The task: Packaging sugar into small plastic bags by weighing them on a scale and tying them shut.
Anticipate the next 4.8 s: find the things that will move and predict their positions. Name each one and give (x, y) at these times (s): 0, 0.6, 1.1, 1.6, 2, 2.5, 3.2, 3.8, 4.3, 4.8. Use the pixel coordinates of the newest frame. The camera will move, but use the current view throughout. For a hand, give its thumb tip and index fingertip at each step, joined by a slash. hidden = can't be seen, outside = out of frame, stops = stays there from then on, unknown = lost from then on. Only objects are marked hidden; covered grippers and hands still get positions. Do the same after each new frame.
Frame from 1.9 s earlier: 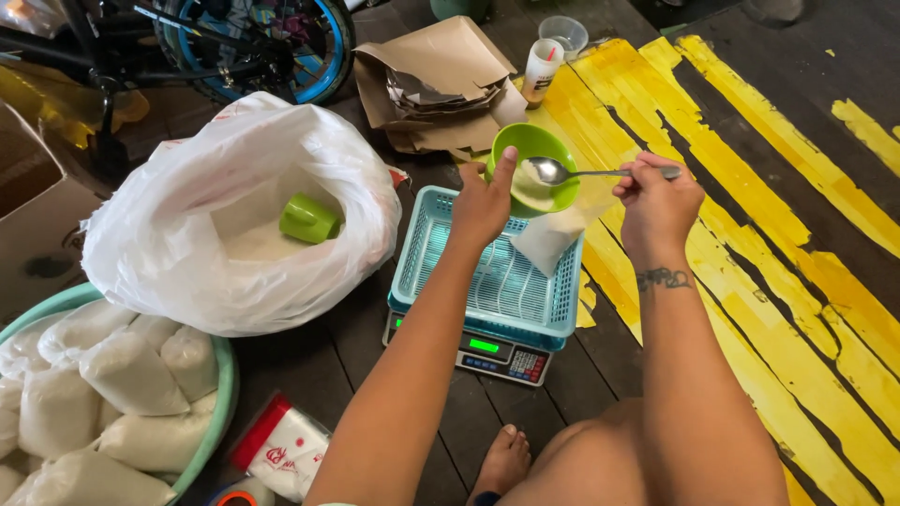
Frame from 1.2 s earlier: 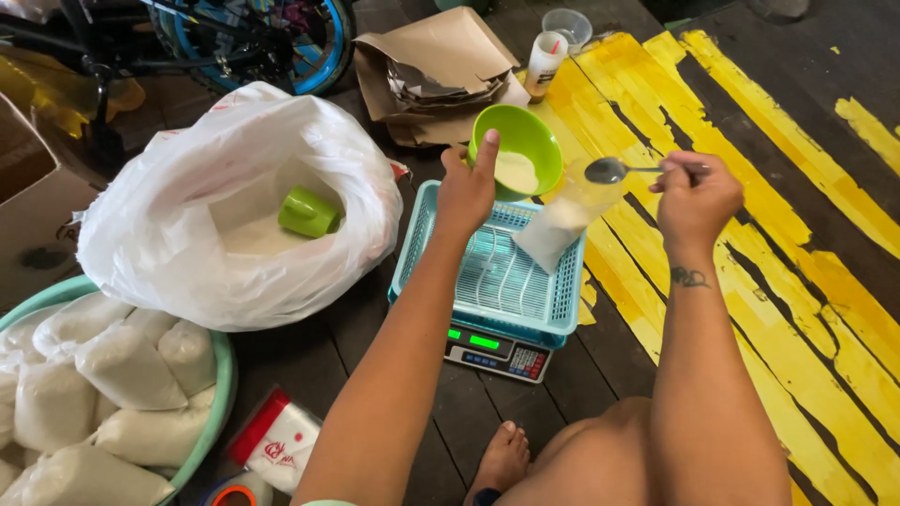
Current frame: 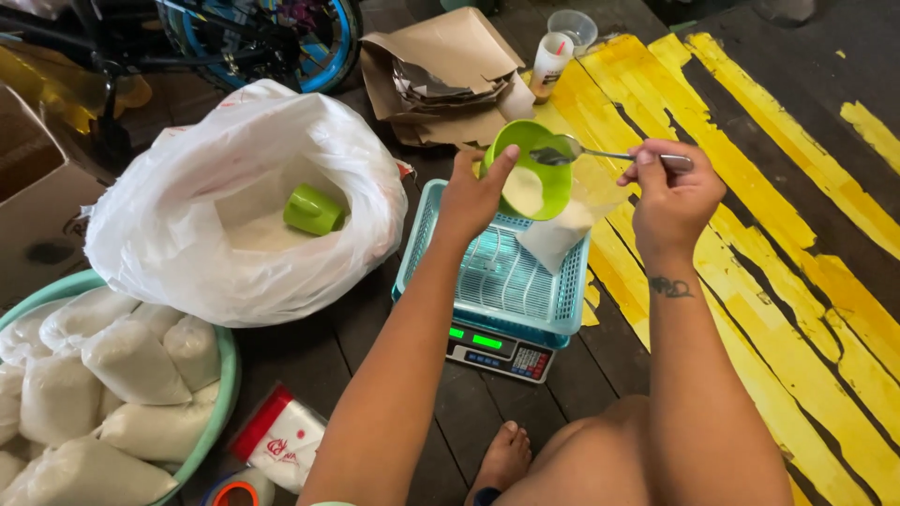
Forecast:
small green bowl: (529, 169) (530, 163) (524, 172) (500, 156) (497, 153) (499, 154) (423, 298) (305, 359) (295, 355) (264, 362)
metal spoon: (599, 155) (591, 170) (648, 167) (651, 184) (652, 184) (655, 180) (459, 299) (294, 356) stops
small clear bag of sugar: (564, 229) (564, 229) (564, 229) (564, 229) (564, 229) (564, 229) (564, 229) (564, 229) (558, 229) (525, 190)
left hand: (520, 147)/(485, 158) (514, 141)/(483, 158) (502, 150)/(478, 172) (470, 135)/(454, 158) (466, 132)/(450, 155) (468, 133)/(453, 155) (384, 292)/(387, 287) (276, 371)/(272, 372) (270, 367)/(264, 368) (310, 343)/(308, 328)
right hand: (642, 147)/(641, 143) (629, 158)/(634, 151) (688, 162)/(694, 151) (682, 171)/(687, 161) (689, 176)/(695, 164) (694, 171)/(700, 161) (479, 308)/(472, 288) (601, 219)/(620, 176) (589, 200)/(601, 200) (563, 162)/(559, 155)

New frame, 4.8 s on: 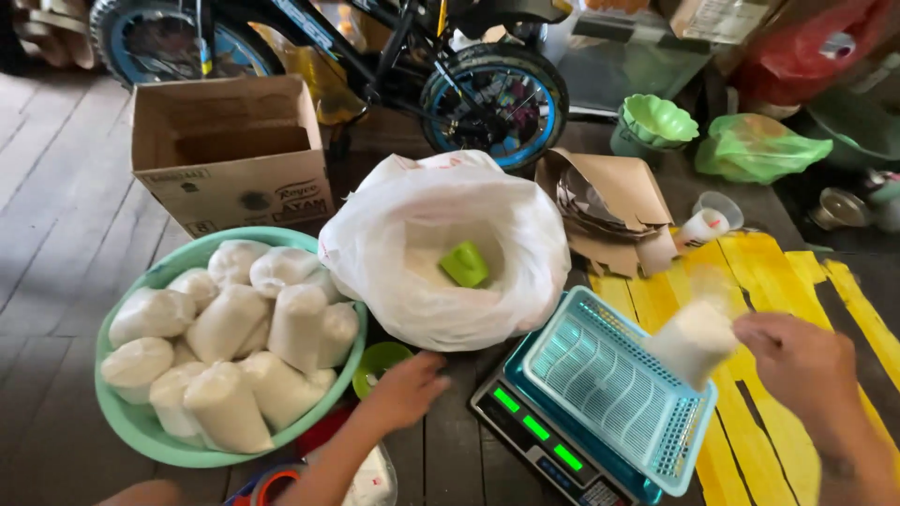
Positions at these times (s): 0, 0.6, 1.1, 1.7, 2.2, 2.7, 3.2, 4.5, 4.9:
small clear bag of sugar: (695, 339) (473, 369) (477, 400) (464, 428) (453, 433) (453, 414) stops
left hand: (447, 380)/(441, 364) (469, 365)/(463, 361) (465, 392)/(454, 383) (450, 430)/(449, 415) (439, 437)/(430, 439) (440, 413)/(440, 406) (439, 417)/(437, 412) (438, 401)/(438, 404) (440, 403)/(434, 382)
right hand: (747, 333)/(741, 324) (521, 363)/(513, 364) (509, 428)/(508, 430) (504, 442)/(496, 441) (484, 463)/(467, 442) (474, 425)/(471, 423) (477, 426)/(469, 420) (484, 423)/(479, 416) (472, 421)/(469, 416)

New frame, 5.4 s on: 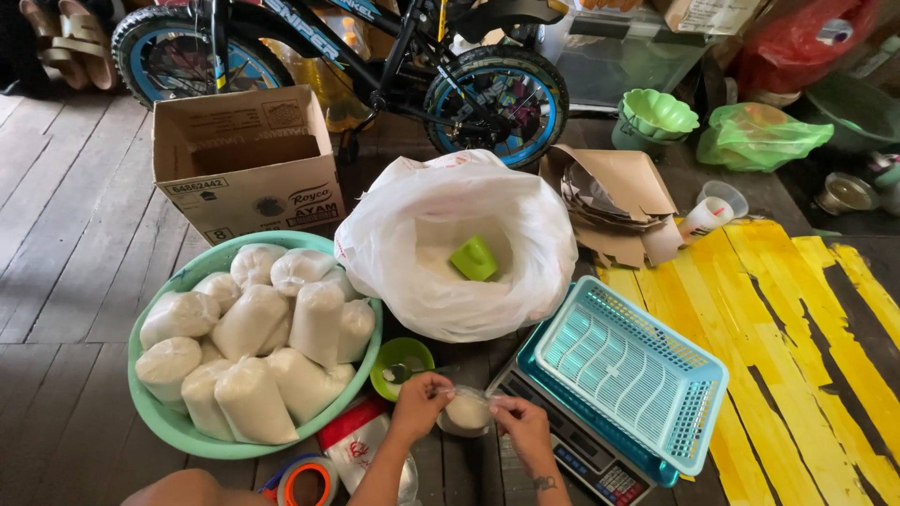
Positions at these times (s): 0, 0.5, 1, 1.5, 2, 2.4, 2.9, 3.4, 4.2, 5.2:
left hand: (453, 392)/(452, 388) (458, 398)/(461, 396) (459, 392)/(458, 394) (442, 390)/(453, 391) (444, 388)/(451, 388) (448, 385)/(446, 382) (432, 403)/(461, 399) (444, 400)/(456, 387) (446, 399)/(449, 397) (444, 409)/(452, 407)
right hand: (491, 408)/(489, 404) (485, 414)/(495, 385) (494, 398)/(486, 397) (497, 402)/(501, 389) (516, 424)/(488, 405) (504, 423)/(486, 398) (499, 413)/(486, 396) (500, 413)/(486, 395) (498, 409)/(496, 425) (498, 415)/(478, 394)

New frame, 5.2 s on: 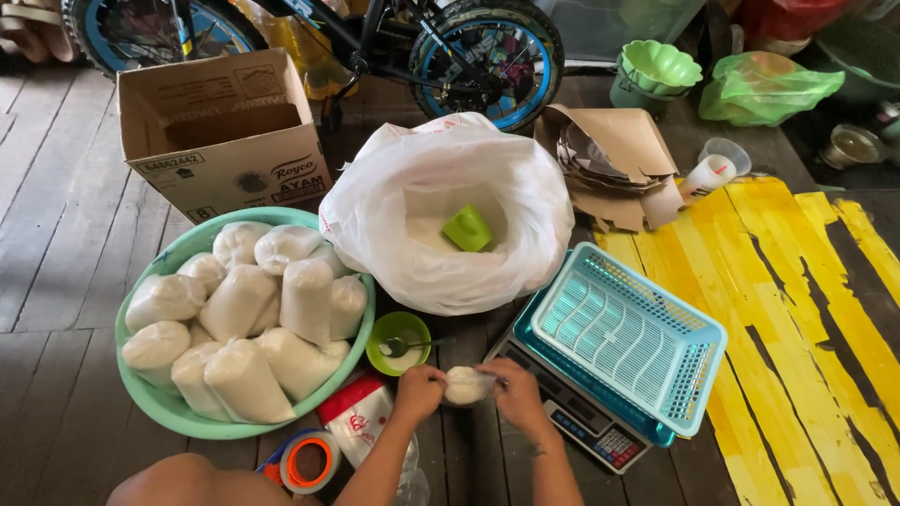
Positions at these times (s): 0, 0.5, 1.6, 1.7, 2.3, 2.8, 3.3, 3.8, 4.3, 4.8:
right hand: (495, 388)/(475, 368) (487, 383)/(479, 376) (485, 387)/(475, 379) (485, 387)/(477, 377) (476, 385)/(472, 379) (489, 387)/(479, 379) (485, 388)/(478, 377) (481, 379)/(479, 389) (482, 378)/(477, 380) (489, 387)/(480, 384)

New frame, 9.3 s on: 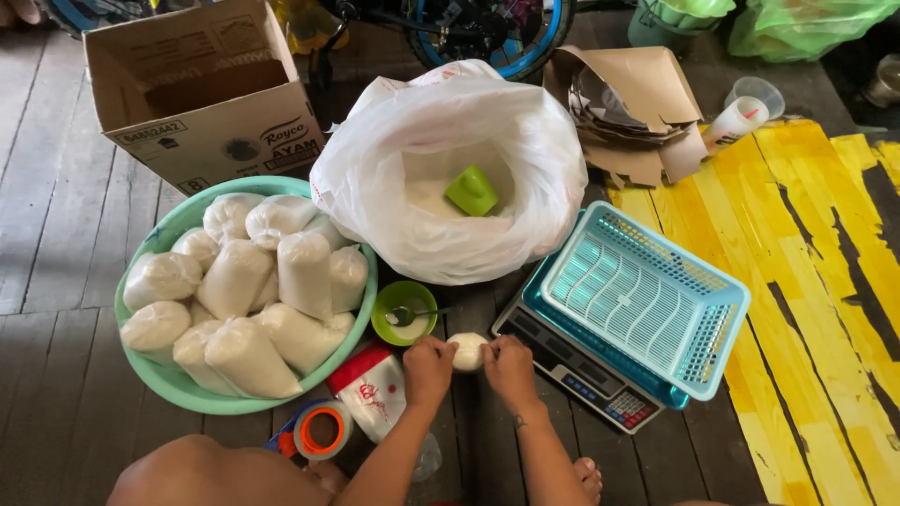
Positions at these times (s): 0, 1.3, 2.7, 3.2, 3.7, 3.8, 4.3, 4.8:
left hand: (453, 344)/(443, 352) (450, 348)/(454, 340) (445, 346)/(443, 352) (447, 344)/(441, 349) (449, 345)/(460, 342) (456, 347)/(462, 340) (460, 348)/(462, 345) (447, 339)/(447, 339)

